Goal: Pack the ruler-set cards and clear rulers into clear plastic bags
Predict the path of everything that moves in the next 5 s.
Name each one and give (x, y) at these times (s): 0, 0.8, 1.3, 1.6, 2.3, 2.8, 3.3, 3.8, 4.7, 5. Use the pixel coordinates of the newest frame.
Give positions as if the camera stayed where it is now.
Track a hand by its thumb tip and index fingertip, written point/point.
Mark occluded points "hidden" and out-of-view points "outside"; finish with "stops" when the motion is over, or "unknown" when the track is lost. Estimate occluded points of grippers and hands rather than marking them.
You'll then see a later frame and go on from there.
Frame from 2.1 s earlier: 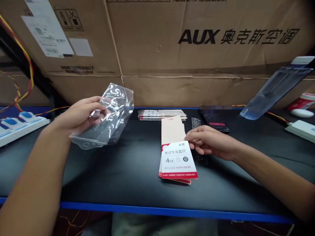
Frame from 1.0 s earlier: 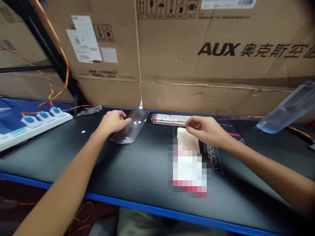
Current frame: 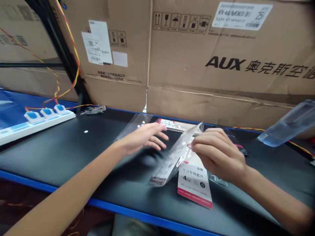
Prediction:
clear plastic bag: (176, 155) (176, 158) (172, 150) (174, 149) (178, 145) (181, 155) (171, 144) (170, 151) (180, 156) (181, 156)
brown-edged ruler-set card: (176, 155) (176, 157) (171, 148) (174, 147) (178, 143) (181, 155) (170, 142) (169, 149) (179, 154) (179, 154)
clear stencil ruler: hidden (170, 148) (169, 141) (171, 140) (177, 136) (187, 142) (202, 142) (225, 154) (222, 152) (222, 152)
left hand: (167, 126)/(168, 131) (181, 140)/(179, 138) (176, 130)/(171, 131) (177, 132)/(174, 132) (180, 136)/(181, 131) (188, 146)/(187, 141) (175, 128)/(173, 126) (176, 132)/(175, 130) (180, 145)/(181, 135) (182, 147)/(182, 134)
right hand: (198, 147)/(192, 152) (199, 153)/(193, 155) (195, 148)/(192, 144) (195, 142)/(196, 141) (195, 145)/(197, 144) (188, 146)/(185, 145) (202, 134)/(206, 138) (217, 145)/(220, 143) (198, 165)/(194, 155) (198, 156)/(198, 160)

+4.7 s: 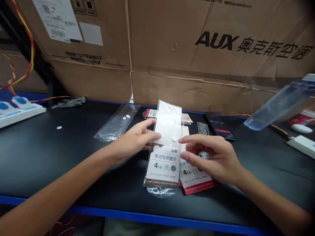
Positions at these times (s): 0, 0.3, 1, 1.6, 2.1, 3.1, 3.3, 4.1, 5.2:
clear plastic bag: (166, 147) (168, 147) (151, 132) (106, 119) (112, 117) (118, 121) stops
clear plastic bag: (153, 114) (153, 114) (153, 114) (153, 114) (153, 114) (153, 114) (153, 114) (164, 113) (130, 155)
brown-edged ruler-set card: (166, 146) (168, 145) (192, 137) (188, 154) (186, 156) (175, 154) (177, 155) (180, 151) (181, 162)
red-edged ruler-set card: (153, 114) (153, 114) (153, 114) (153, 114) (153, 114) (153, 114) (153, 114) (164, 113) (130, 153)
stack of ruler-set cards: (174, 165) (174, 165) (174, 165) (174, 165) (174, 165) (176, 155) (180, 155) (180, 152) (181, 165)
left hand: (165, 135)/(167, 125) (167, 138)/(168, 123) (150, 120)/(150, 111) (109, 111)/(110, 103) (118, 110)/(118, 105) (182, 165)/(167, 144) (186, 190)/(174, 135) (195, 197)/(174, 148) (162, 146)/(162, 146)
right hand: (184, 156)/(180, 145) (184, 146)/(185, 150) (199, 133)/(204, 141) (194, 145)/(199, 153) (190, 146)/(198, 153) (191, 150)/(190, 157) (192, 148)/(190, 153) (171, 119)/(166, 114) (171, 146)/(169, 160)

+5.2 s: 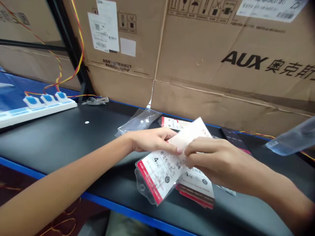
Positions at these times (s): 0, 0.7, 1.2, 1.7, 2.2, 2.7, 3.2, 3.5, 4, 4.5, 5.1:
clear plastic bag: (172, 161) (178, 155) (177, 142) (186, 141) (186, 145) (188, 144) (174, 133) (173, 139) (176, 145) (187, 151) (188, 145)
red-edged ruler-set card: (172, 159) (178, 154) (177, 142) (186, 141) (186, 145) (187, 144) (173, 131) (173, 137) (175, 143) (186, 150) (196, 146)
clear stencil ruler: hidden (193, 144) (190, 137) (196, 136) (196, 138) (201, 139) (229, 150) (225, 162) (222, 163) (229, 176) (229, 176)
left hand: (190, 156)/(186, 156) (189, 149)/(189, 149) (183, 135)/(187, 134) (185, 132)/(195, 133) (188, 137)/(194, 138) (193, 139)/(197, 143) (175, 125)/(180, 127) (177, 131)/(179, 132) (181, 135)/(182, 139) (195, 143)/(199, 144) (194, 140)/(199, 138)
right hand: (194, 158)/(192, 171) (205, 161)/(200, 167) (207, 156)/(200, 152) (201, 142)/(210, 136) (206, 139)/(207, 133) (203, 140)/(208, 141) (228, 134)/(229, 136) (223, 148)/(226, 153) (223, 143)/(231, 155) (207, 159)/(206, 157) (213, 149)/(223, 148)

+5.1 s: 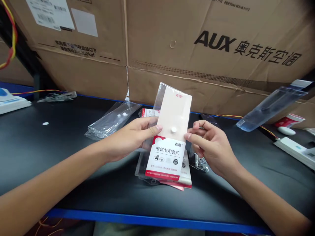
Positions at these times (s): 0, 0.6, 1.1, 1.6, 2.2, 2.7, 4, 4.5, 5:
clear plastic bag: (161, 134) (123, 111) (108, 117) (109, 122) (110, 121) (107, 119) stops
clear plastic bag: (149, 113) (149, 113) (149, 113) (149, 113) (149, 114) (146, 103) (109, 156) (122, 141) (132, 136)
red-edged ruler-set card: (171, 134) (181, 144) (175, 154) (171, 156) (170, 163) stops
red-edged ruler-set card: (149, 113) (149, 113) (149, 113) (149, 113) (149, 114) (146, 103) (109, 155) (122, 141) (132, 135)
left hand: (166, 127)/(172, 125) (127, 102)/(130, 100) (120, 109)/(116, 110) (115, 115)/(111, 110) (109, 112)/(108, 112) (107, 101)/(109, 103) (148, 146)/(160, 130) (146, 130)/(155, 118) (149, 128)/(156, 112)
right hand: (186, 134)/(196, 133) (189, 137)/(192, 133) (185, 146)/(187, 145) (180, 148)/(179, 150) (160, 116)/(154, 113) (167, 107)/(155, 110) (164, 145)/(154, 154) (166, 147)/(161, 148) (165, 130)/(167, 133)

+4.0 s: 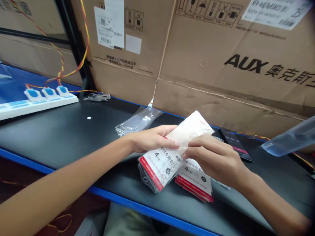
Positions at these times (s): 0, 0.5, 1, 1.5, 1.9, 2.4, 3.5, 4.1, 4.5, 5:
clear plastic bag: (175, 151) (176, 142) (179, 139) (183, 136) (173, 122) (175, 127) (185, 135) (189, 138) (164, 118) (139, 120)
red-edged ruler-set card: (175, 151) (175, 141) (178, 139) (181, 135) (169, 120) (170, 125) (180, 134) (188, 138) (204, 137) (200, 164)
clear stencil ruler: hidden (189, 137) (191, 136) (195, 141) (203, 149) (226, 158) hidden hidden (222, 166) (222, 166)
left hand: (184, 150)/(191, 138) (182, 137)/(186, 127) (185, 135)/(187, 122) (184, 132)/(186, 121) (172, 119)/(174, 111) (174, 123)/(175, 117) (186, 131)/(185, 124) (192, 135)/(191, 127) (165, 113)/(163, 106) (145, 116)/(141, 111)
right hand: (194, 152)/(186, 158) (196, 155)/(194, 154) (197, 139)/(196, 142) (202, 138)/(203, 144) (209, 141)/(219, 147) (226, 145)/(238, 152) (202, 150)/(198, 145) (201, 142)/(208, 140) (216, 138)/(225, 139) (210, 160)/(209, 160)

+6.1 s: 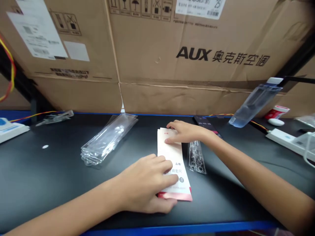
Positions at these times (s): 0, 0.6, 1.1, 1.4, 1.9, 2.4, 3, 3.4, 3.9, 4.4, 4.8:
red-edged ruler-set card: (173, 163) (172, 159) (155, 135) (155, 135) (152, 137) (152, 135) (151, 136) (151, 137) (151, 138) (151, 138) (158, 142)
stack of ruler-set cards: (173, 163) (172, 161) (154, 136) (155, 136) (153, 138) (154, 136) (152, 137) (152, 138) (152, 139) (153, 139) (160, 143)
left hand: (173, 201)/(171, 188) (174, 200)/(174, 177) (145, 144)/(147, 133) (145, 146)/(147, 136) (144, 143)/(148, 139) (142, 144)/(146, 137) (140, 147)/(143, 142) (140, 148)/(142, 144) (138, 149)/(144, 143) (141, 150)/(145, 141) (149, 161)/(149, 133)
right hand: (167, 142)/(167, 129) (168, 133)/(168, 128) (172, 126)/(170, 124) (171, 130)/(169, 119) (171, 129)/(167, 125) (170, 131)/(163, 121) (170, 129)/(164, 123) (169, 133)/(161, 120) (170, 128)/(165, 125) (171, 126)/(171, 129) (168, 123)/(168, 123)

